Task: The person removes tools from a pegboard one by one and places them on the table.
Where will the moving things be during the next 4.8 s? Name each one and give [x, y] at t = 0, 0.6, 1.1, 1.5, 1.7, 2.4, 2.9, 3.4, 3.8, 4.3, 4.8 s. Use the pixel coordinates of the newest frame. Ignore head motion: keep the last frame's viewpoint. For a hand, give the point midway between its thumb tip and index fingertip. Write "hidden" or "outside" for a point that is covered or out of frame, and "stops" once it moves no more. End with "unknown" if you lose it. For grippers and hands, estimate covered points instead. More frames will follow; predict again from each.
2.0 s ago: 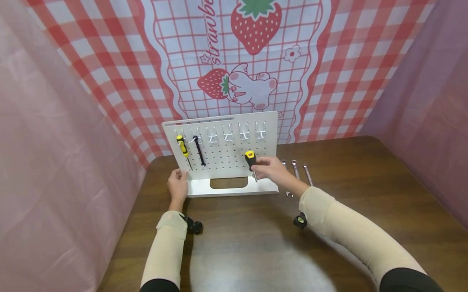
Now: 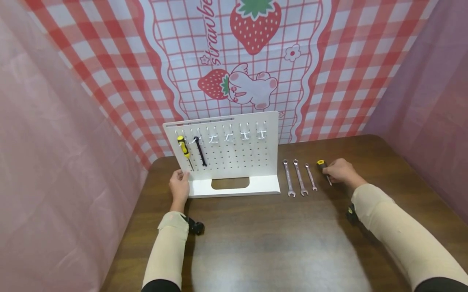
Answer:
right hand: [328, 172] [330, 170] [327, 163] [305, 157] [284, 158] [227, 160] [213, 153] [205, 154] [199, 156] [203, 159] [201, 161]

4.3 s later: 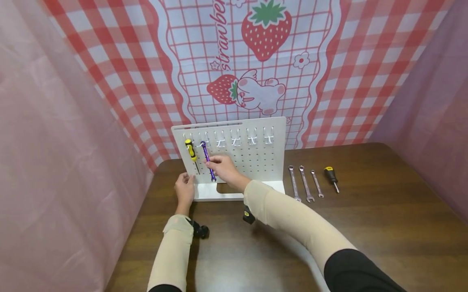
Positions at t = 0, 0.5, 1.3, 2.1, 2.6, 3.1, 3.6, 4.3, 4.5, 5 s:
purple wrench: [208, 161] [207, 162] [203, 166] [220, 174] [260, 180] [307, 182] [346, 174] [348, 179] stops
right hand: [210, 162] [208, 164] [205, 168] [222, 178] [263, 183] [307, 179] [347, 174] [349, 180] stops

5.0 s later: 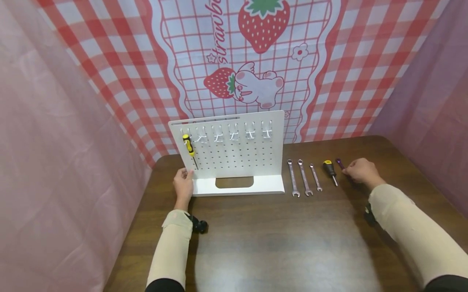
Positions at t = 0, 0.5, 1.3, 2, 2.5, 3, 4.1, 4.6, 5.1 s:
long yellow-handled screwdriver: [190, 151] [190, 151] [190, 151] [190, 151] [190, 151] [189, 155] [187, 165] [206, 174] [269, 171]
right hand: [348, 172] [327, 153] [272, 158] [219, 161] [196, 153] [190, 157] [190, 167] [209, 178] [272, 174]

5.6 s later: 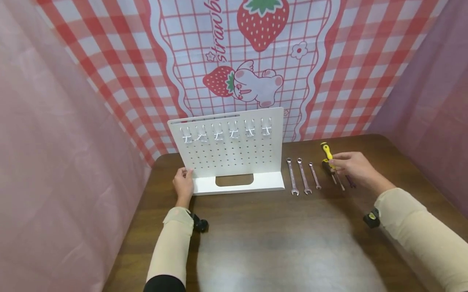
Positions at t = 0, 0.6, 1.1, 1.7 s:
long yellow-handled screwdriver: [332, 162] [355, 163] [358, 166] [359, 168]
right hand: [332, 160] [354, 160] [359, 164] [360, 165]

